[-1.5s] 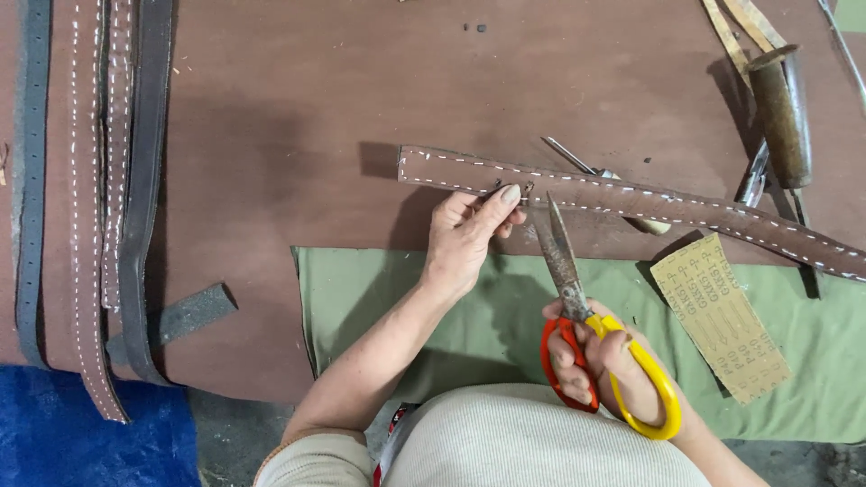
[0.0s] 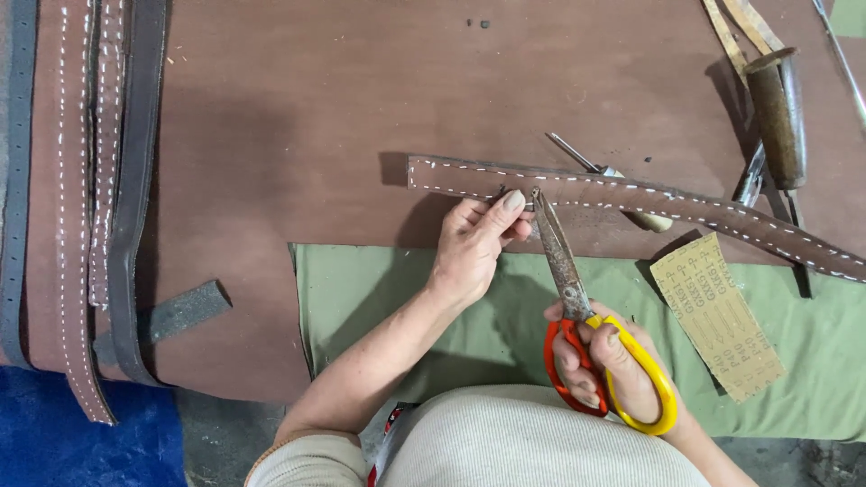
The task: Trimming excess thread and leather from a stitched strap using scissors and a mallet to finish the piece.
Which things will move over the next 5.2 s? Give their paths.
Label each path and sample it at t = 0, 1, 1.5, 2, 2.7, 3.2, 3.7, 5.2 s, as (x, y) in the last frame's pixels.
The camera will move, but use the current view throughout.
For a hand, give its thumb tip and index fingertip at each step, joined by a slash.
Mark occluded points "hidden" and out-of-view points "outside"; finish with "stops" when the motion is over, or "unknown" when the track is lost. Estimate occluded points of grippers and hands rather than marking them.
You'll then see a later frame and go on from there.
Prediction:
brown leather strap with white stitching: (636, 198) (625, 199) (628, 196) (629, 201) (624, 214) (626, 234) (633, 245) (632, 209)
left hand: (515, 200)/(515, 214) (516, 201)/(523, 232) (517, 205)/(524, 227) (518, 211)/(523, 237) (516, 207)/(526, 218) (525, 210)/(526, 240) (532, 227)/(544, 226) (531, 228)/(547, 215)
right hand: (603, 327)/(548, 318) (591, 322)/(541, 322) (590, 327)/(550, 326) (584, 328)/(561, 332) (552, 333)/(537, 331) (538, 342)/(549, 353) (546, 352)/(551, 353) (580, 367)/(553, 354)

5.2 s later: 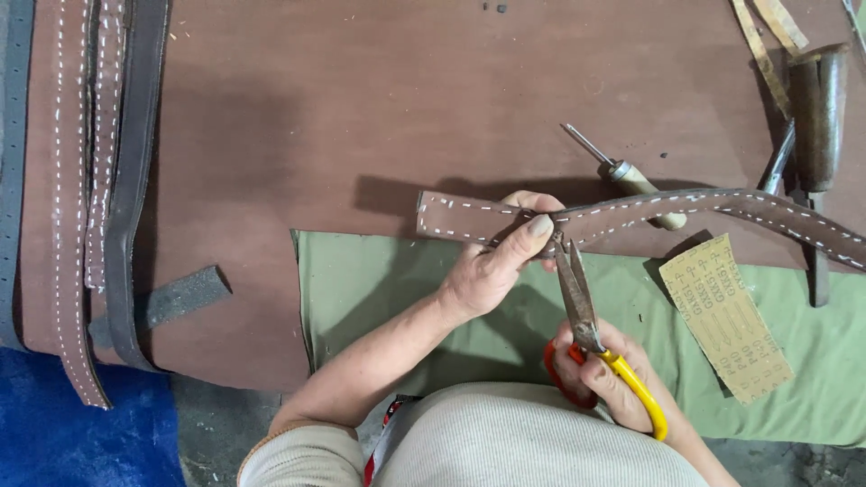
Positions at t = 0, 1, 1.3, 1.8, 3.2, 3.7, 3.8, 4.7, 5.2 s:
brown leather strap with white stitching: (649, 206) (661, 186) (658, 196) (659, 186) (648, 191) (639, 194) (644, 191) (647, 197) (681, 169)
left hand: (544, 222)/(560, 210) (562, 240)/(568, 200) (547, 214)/(563, 205) (551, 227)/(560, 217) (623, 268)/(590, 306) (617, 253)/(583, 305) (619, 246)/(580, 303) (605, 241)/(578, 302) (588, 270)/(592, 239)
right hand: (590, 366)/(561, 352) (593, 359)/(573, 356) (586, 362)/(567, 356) (588, 361)/(560, 358) (558, 360)/(565, 371) (546, 359)/(550, 371) (547, 356)/(555, 367) (546, 358)/(548, 362) (579, 340)/(576, 335)

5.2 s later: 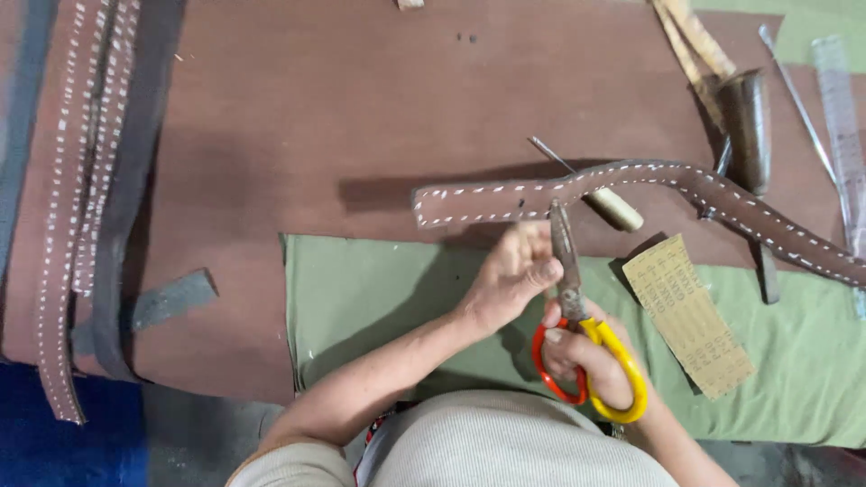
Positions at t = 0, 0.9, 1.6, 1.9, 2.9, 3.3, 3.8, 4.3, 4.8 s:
brown leather strap with white stitching: (632, 170) (640, 175) (627, 155) (627, 150) (628, 192) (637, 169) (604, 161) (612, 150) (615, 149)
left hand: (554, 258)/(560, 237) (524, 152)/(534, 187) (527, 153)/(532, 182) (530, 156)/(536, 180) (541, 173)/(534, 206) (538, 165)/(543, 194) (507, 157)/(520, 176) (522, 163)/(532, 165) (527, 168)/(539, 177)
right hand: (552, 331)/(549, 326) (601, 267)/(538, 274) (596, 272)/(536, 276) (582, 272)/(541, 280) (551, 309)/(560, 314) (588, 288)/(562, 298) (600, 287)/(558, 304) (603, 298)/(547, 300) (603, 292)/(549, 293)

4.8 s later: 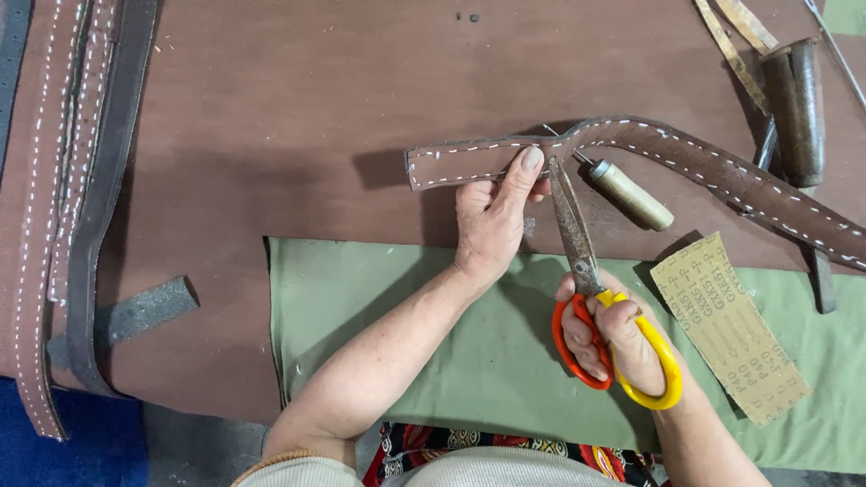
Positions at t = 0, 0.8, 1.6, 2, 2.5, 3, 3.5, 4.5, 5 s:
brown leather strap with white stitching: (639, 134) (647, 133) (653, 136) (661, 139) (650, 149) (651, 157) (644, 150) (645, 146) (645, 142)
left hand: (534, 159)/(549, 170) (545, 169)/(553, 177) (548, 177)/(559, 189) (563, 177)/(562, 189) (544, 152)/(552, 186) (544, 159)/(555, 187) (540, 168)/(544, 185) (541, 168)/(544, 185) (532, 162)/(542, 171)
right hand: (627, 303)/(562, 303) (609, 304)/(565, 307) (592, 298)/(571, 309) (582, 306)/(576, 318) (574, 318)/(564, 322) (582, 316)/(565, 316) (569, 327)/(561, 315) (579, 312)/(575, 324) (615, 304)/(565, 305)

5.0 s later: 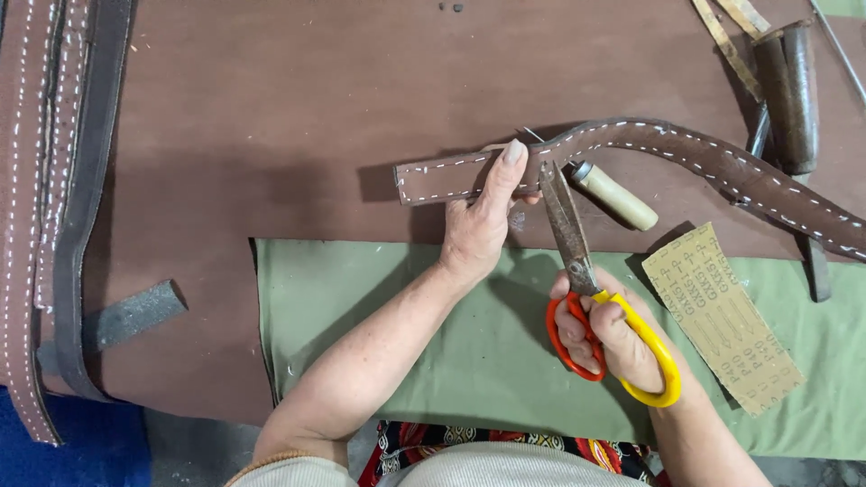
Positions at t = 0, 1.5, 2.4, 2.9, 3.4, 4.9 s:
brown leather strap with white stitching: (635, 133) (596, 170) (649, 133) (623, 139) (628, 150) (624, 162)
left hand: (519, 156)/(530, 164) (574, 209)/(555, 274) (557, 193)/(548, 246) (524, 166)/(527, 200) (522, 168)/(529, 178) (517, 156)/(529, 187)
right hand: (605, 299)/(557, 300) (519, 338)/(542, 356) (563, 307)/(563, 317) (591, 302)/(557, 324) (633, 307)/(576, 344) (624, 334)/(561, 324)

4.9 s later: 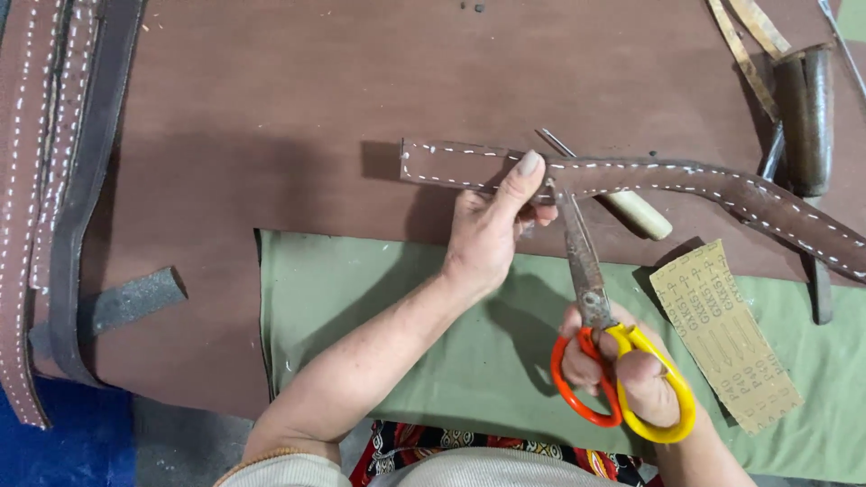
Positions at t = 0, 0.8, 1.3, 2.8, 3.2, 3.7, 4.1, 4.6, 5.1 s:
brown leather strap with white stitching: (641, 174) (637, 172) (639, 166) (647, 170) (614, 188) (605, 200) stops
left hand: (533, 162)/(542, 194) (536, 169)/(549, 189) (544, 180)/(554, 197) (583, 228)/(604, 248) (590, 223)/(562, 270) (596, 233)/(567, 280) (600, 229)/(568, 276) (581, 221)/(562, 274) (586, 222)/(558, 275)
right hand: (632, 349)/(565, 333) (611, 326)/(556, 334) (613, 309)/(559, 331) (583, 328)/(565, 334) (541, 341)/(553, 360) (532, 352)/(546, 372) (537, 350)/(549, 366) (555, 340)/(537, 350) (543, 340)/(547, 373)

